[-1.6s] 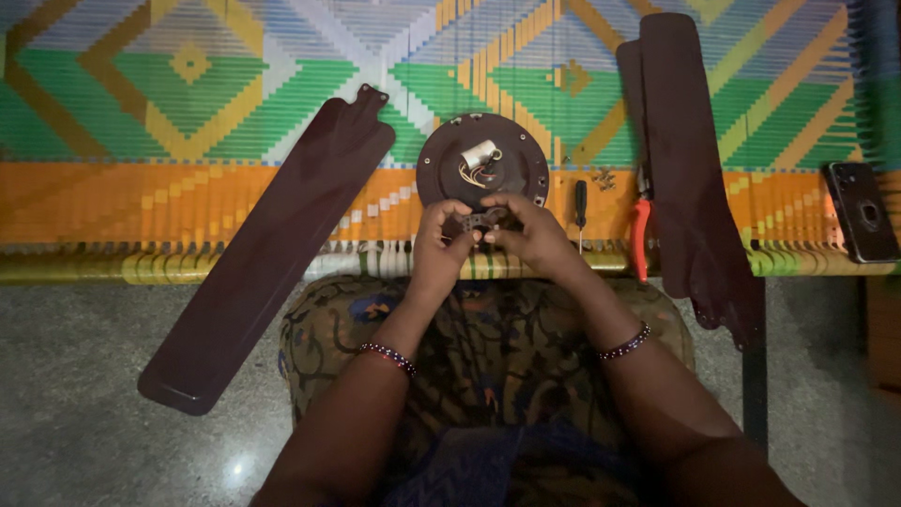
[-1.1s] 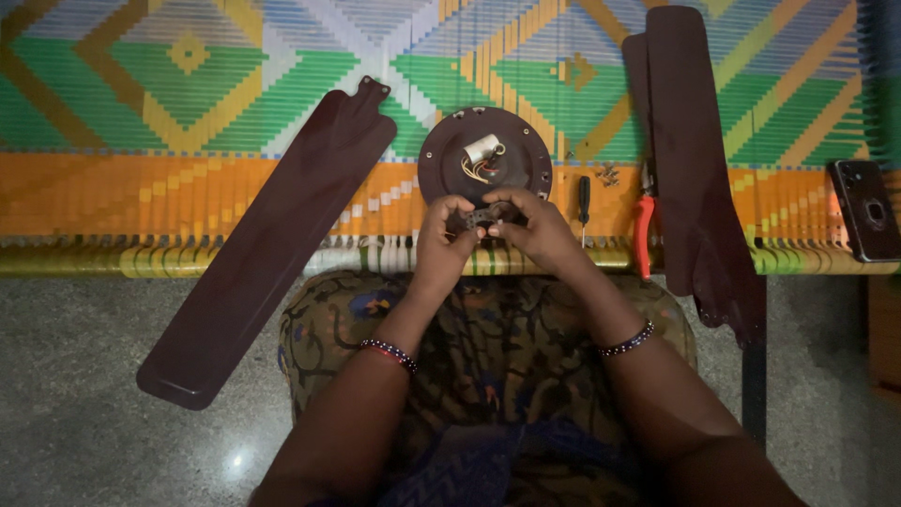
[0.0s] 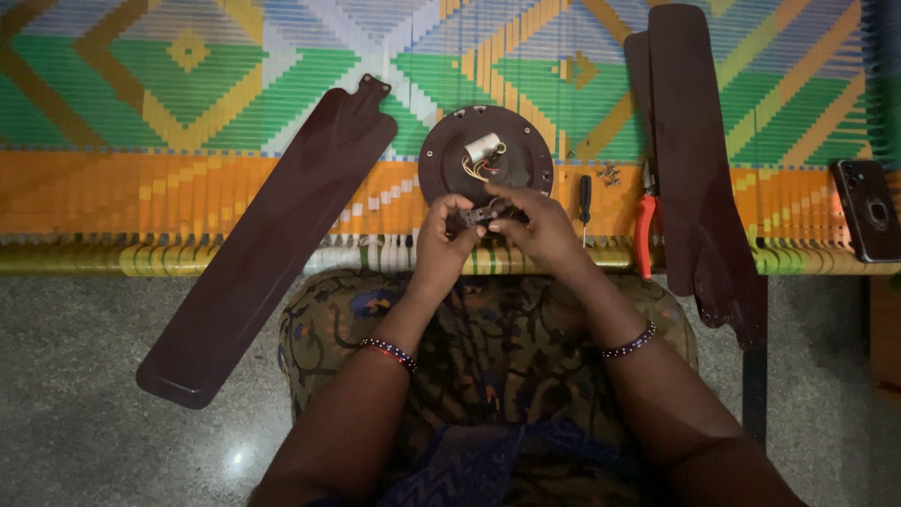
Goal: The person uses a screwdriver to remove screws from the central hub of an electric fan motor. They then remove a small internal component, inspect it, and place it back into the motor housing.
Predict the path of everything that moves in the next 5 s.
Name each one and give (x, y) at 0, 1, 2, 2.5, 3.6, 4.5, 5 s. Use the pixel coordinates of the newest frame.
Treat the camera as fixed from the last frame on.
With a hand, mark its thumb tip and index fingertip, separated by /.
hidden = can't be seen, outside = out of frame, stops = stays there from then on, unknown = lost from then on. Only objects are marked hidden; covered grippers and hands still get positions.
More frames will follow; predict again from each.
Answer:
small dark bracket with terminal block: (479, 215) (480, 217) (480, 213) (481, 214) (485, 215) (480, 224) (488, 237)
right hand: (494, 226)/(489, 186) (496, 225)/(489, 188) (493, 229)/(496, 194) (496, 234)/(491, 194) (495, 238)/(492, 201) (491, 247)/(486, 225) (499, 253)/(490, 224)

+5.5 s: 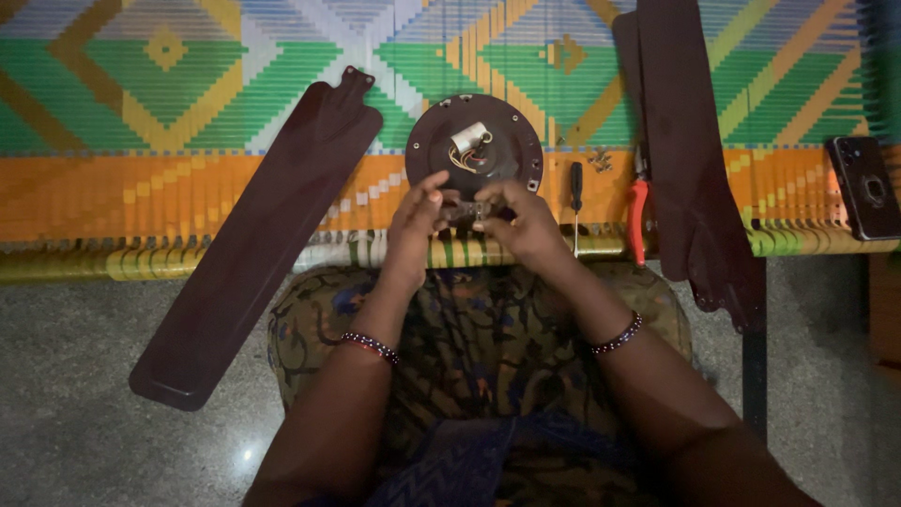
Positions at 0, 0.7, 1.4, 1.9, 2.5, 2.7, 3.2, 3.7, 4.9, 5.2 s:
small dark bracket with terminal block: (473, 210) (469, 205) (467, 205) (466, 205) (461, 203) (460, 204) (455, 202) (455, 206) (457, 211) (458, 214)
left hand: (437, 190)/(446, 175) (456, 202)/(454, 176) (457, 206)/(456, 181) (437, 194)/(447, 173) (461, 210)/(435, 167) (463, 211)/(433, 167) (449, 204)/(435, 171) (446, 205)/(447, 169) stops
right hand: (480, 225)/(480, 200) (476, 219)/(480, 192) (475, 220)/(481, 194) (471, 222)/(476, 193) (472, 219)/(474, 191) (473, 219)/(473, 194) (468, 226)/(472, 184) (474, 223)/(475, 178) (470, 227)/(465, 189) (469, 229)/(462, 195)

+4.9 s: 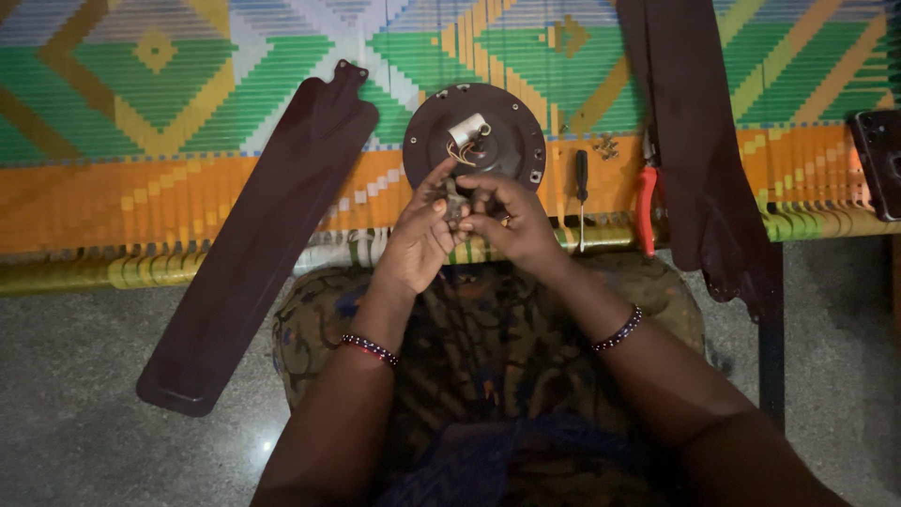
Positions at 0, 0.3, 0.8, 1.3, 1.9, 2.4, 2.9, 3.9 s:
small dark bracket with terminal block: (455, 204) (456, 208) (456, 206) (455, 205) (454, 207) (453, 208) (451, 191) (473, 199)
left hand: (442, 201)/(451, 162) (439, 204)/(455, 163) (440, 200)/(457, 167) (443, 197)/(454, 168) (441, 199)/(455, 169) (437, 196)/(453, 170) (449, 199)/(435, 168) (468, 221)/(480, 201)

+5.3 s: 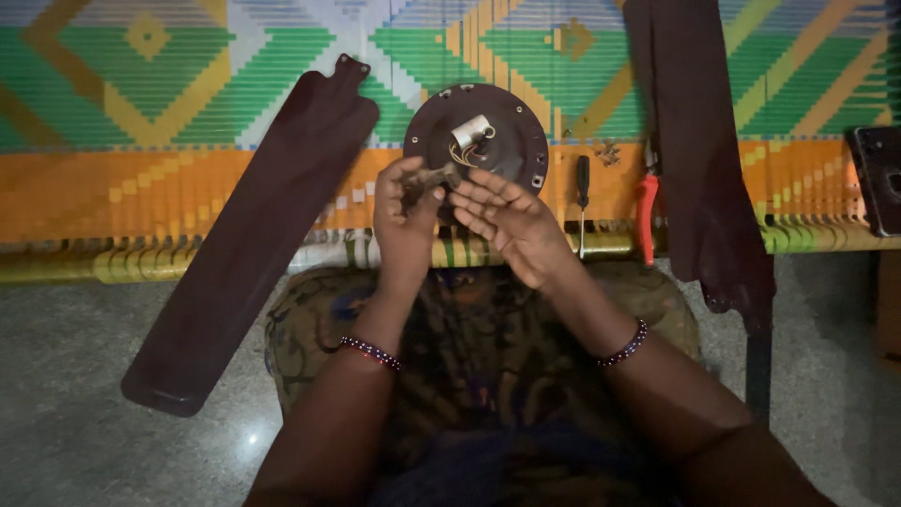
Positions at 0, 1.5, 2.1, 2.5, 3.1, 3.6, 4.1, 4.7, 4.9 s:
small dark bracket with terminal block: (435, 177) (449, 180) (452, 186) (452, 186) (455, 188) (459, 190) (465, 194) stops
left hand: (440, 191)/(420, 163) (451, 194)/(438, 170) (453, 198)/(440, 176) (454, 199)/(442, 177) (456, 200)/(446, 179) (459, 203)/(450, 180) (464, 206)/(455, 181) stops
right hand: (485, 209)/(471, 175) (496, 185)/(486, 170) (525, 165)/(498, 169) (509, 177)/(495, 166) (507, 182)/(500, 173) (498, 191)/(495, 179) (499, 188)/(498, 180) (491, 196)/(491, 189) (489, 201)/(490, 191)

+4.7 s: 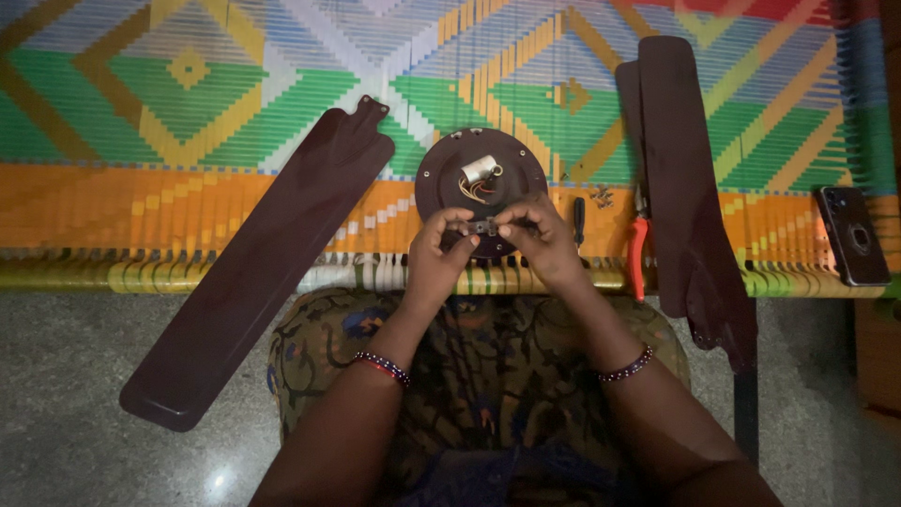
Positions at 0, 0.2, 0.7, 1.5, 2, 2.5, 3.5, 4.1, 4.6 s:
right hand: (501, 229)/(502, 223) (499, 234)/(501, 225) (500, 236)/(502, 228) (503, 234)/(505, 226) (503, 230)/(506, 224) (499, 238)/(501, 210) (481, 252)/(480, 226) (484, 242)/(490, 218) (484, 245)/(488, 216)

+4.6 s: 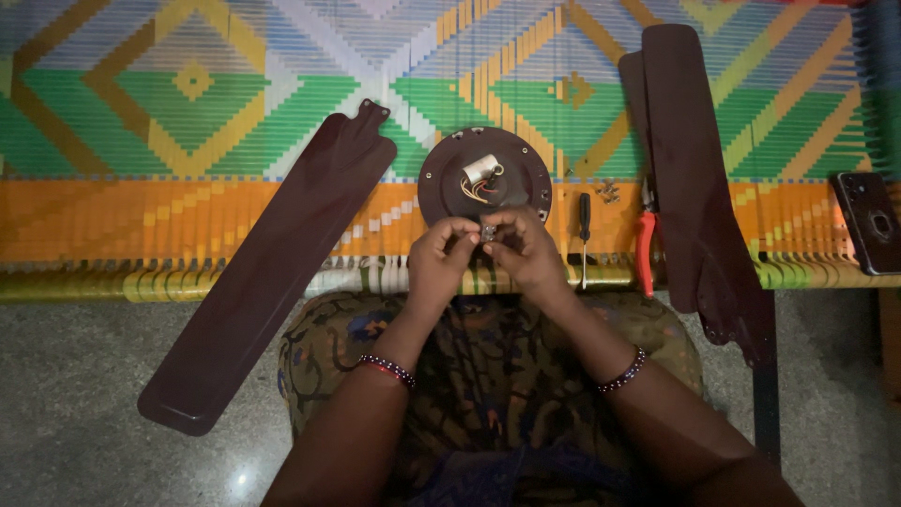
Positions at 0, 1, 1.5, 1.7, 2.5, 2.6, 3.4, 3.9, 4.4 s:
small dark bracket with terminal block: (491, 232) (488, 236) (489, 239) (505, 231) (529, 210) stops
left hand: (476, 236)/(475, 227) (473, 237)/(474, 227) (473, 237)/(472, 227) (461, 229)/(464, 221) (466, 206)/(471, 193) (468, 197)/(473, 185) (478, 209)/(482, 200) (483, 206)/(487, 199) (489, 210)/(492, 203)
right hand: (486, 248)/(490, 218) (488, 252)/(489, 228) (486, 252)/(488, 228) (498, 245)/(501, 219) (528, 225)/(532, 201) (526, 225)/(529, 199) (524, 228)/(538, 202) stops

